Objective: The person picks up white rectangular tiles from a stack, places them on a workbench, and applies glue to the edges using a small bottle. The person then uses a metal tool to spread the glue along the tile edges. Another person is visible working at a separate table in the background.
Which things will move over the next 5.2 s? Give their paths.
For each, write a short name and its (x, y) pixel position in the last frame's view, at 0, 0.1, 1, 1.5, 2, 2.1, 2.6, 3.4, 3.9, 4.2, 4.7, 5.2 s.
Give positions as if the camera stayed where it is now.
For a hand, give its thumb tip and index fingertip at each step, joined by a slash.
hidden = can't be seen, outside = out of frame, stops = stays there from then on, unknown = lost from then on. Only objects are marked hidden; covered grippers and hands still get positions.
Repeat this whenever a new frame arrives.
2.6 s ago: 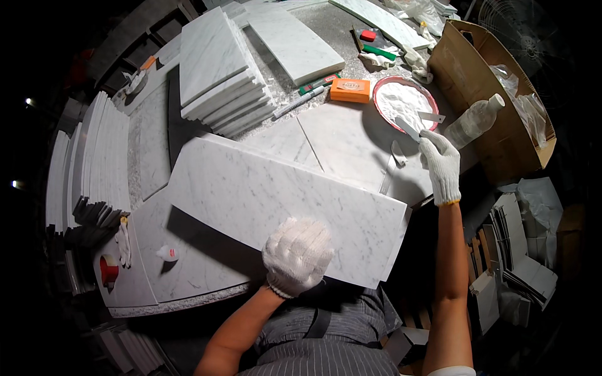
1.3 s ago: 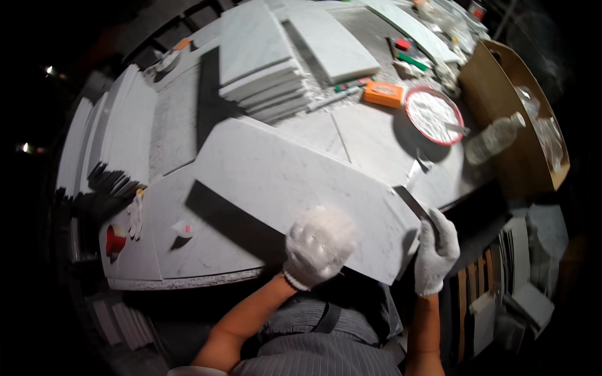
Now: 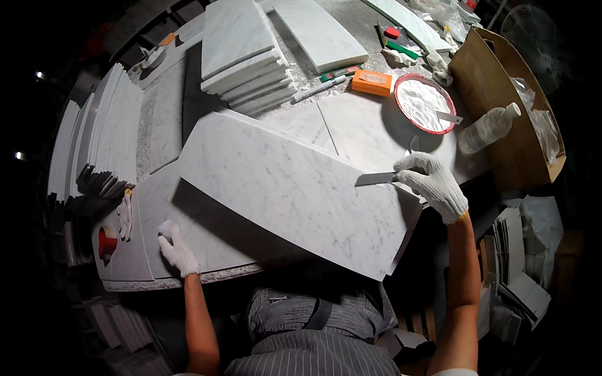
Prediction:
flat metal scraper blade: (377, 179) (375, 175) (375, 181) (419, 168) (423, 175) (423, 175) (422, 175) (422, 175) (422, 175) (422, 175) (425, 175) (441, 200)
small glue bottle with red label: (166, 229) (165, 228) (274, 195) (355, 163) (368, 167) (369, 168) (371, 172) (367, 172) (367, 171) (365, 172) (346, 154) (362, 113)
left hand: (172, 226)/(169, 227) (171, 227)/(168, 227) (279, 204)/(270, 183) (326, 167)/(343, 146) (352, 179)/(354, 152) (355, 183)/(354, 153) (355, 184)/(357, 154) (352, 184)/(354, 156) (353, 186)/(355, 157) (352, 186)/(354, 158) (332, 158)/(341, 140) (366, 126)/(361, 112)
right hand: (401, 176)/(399, 171) (398, 173)/(397, 169) (400, 179)/(396, 172) (432, 184)/(429, 178) (430, 196)/(432, 191) (430, 196)/(432, 191) (429, 196)/(431, 192) (428, 197)/(431, 192) (429, 196)/(432, 191) (429, 197)/(432, 192) (432, 197)/(431, 191) (441, 211)/(438, 199)

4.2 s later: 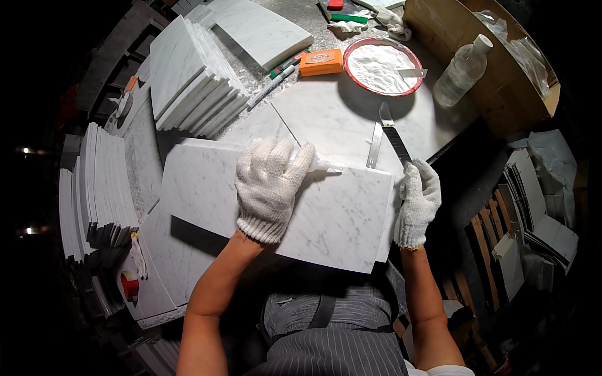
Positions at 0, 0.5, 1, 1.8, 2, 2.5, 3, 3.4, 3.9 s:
flat metal scraper blade: (398, 146) (402, 145) (427, 167) (411, 103) (394, 88) (382, 87) (386, 105) (374, 170) (372, 171)
small glue bottle with red label: (316, 164) (293, 152) (315, 100) (316, 107) stops
left hand: (318, 179)/(307, 151) (288, 157)/(290, 136) (326, 110)/(318, 97) (277, 144)/(264, 114) (275, 189)/(265, 162) (276, 192)/(264, 165) (278, 192)/(265, 164) (276, 188)/(266, 165) (282, 189)/(269, 164)
right hand: (411, 167)/(414, 160) (415, 167)/(414, 159) (430, 179)/(425, 166) (429, 121)/(429, 109) (413, 100)/(413, 91) (399, 95)/(397, 88) (409, 118)/(405, 109) (396, 184)/(396, 170) (396, 191)/(398, 174)

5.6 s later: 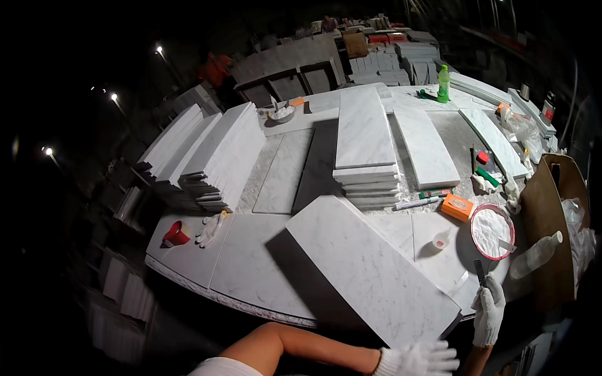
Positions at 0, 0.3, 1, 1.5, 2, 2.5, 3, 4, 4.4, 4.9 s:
flat metal scraper blade: (481, 274) (460, 274) (426, 283) (420, 282) (420, 288) (424, 302) (484, 322) (416, 303) (427, 318) (402, 341)
left hand: (429, 368)/(452, 340) outside/(437, 359) (395, 314)/(386, 309) (394, 315)/(387, 309) (395, 314)/(386, 309) (393, 314)/(386, 310) (405, 312)/(403, 298) (388, 311)/(388, 299) (385, 310)/(388, 300) (384, 338)/(386, 319)
right hand: (487, 291)/(489, 279) (474, 288)/(472, 278) (443, 287)/(439, 277) (441, 287)/(435, 277) (442, 292)/(437, 283) (446, 298)/(440, 292) (482, 332)/(483, 324) (433, 310)/(437, 304) (441, 324)/(444, 318) (413, 346)/(417, 338)

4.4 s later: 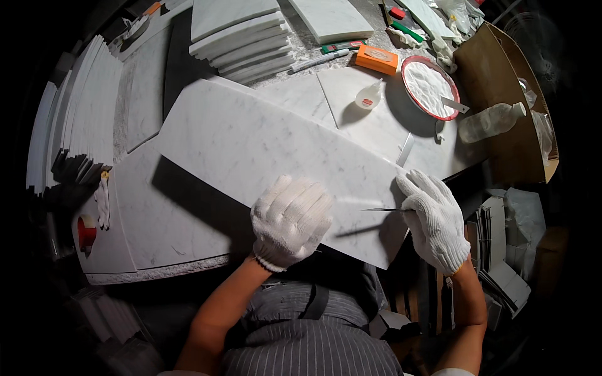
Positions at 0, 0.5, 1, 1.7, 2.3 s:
flat metal scraper blade: (388, 210) (369, 250) (390, 211) (395, 160) (366, 157)
left hand: (326, 216)/(325, 199) (345, 257)/(335, 230) (349, 269)/(347, 248) (334, 231)/(336, 220) (333, 231)/(337, 219)
right hand: (408, 213)/(411, 206) (385, 253)/(387, 243) (404, 224)/(404, 215) (425, 167)/(418, 155) (399, 161)/(387, 150)

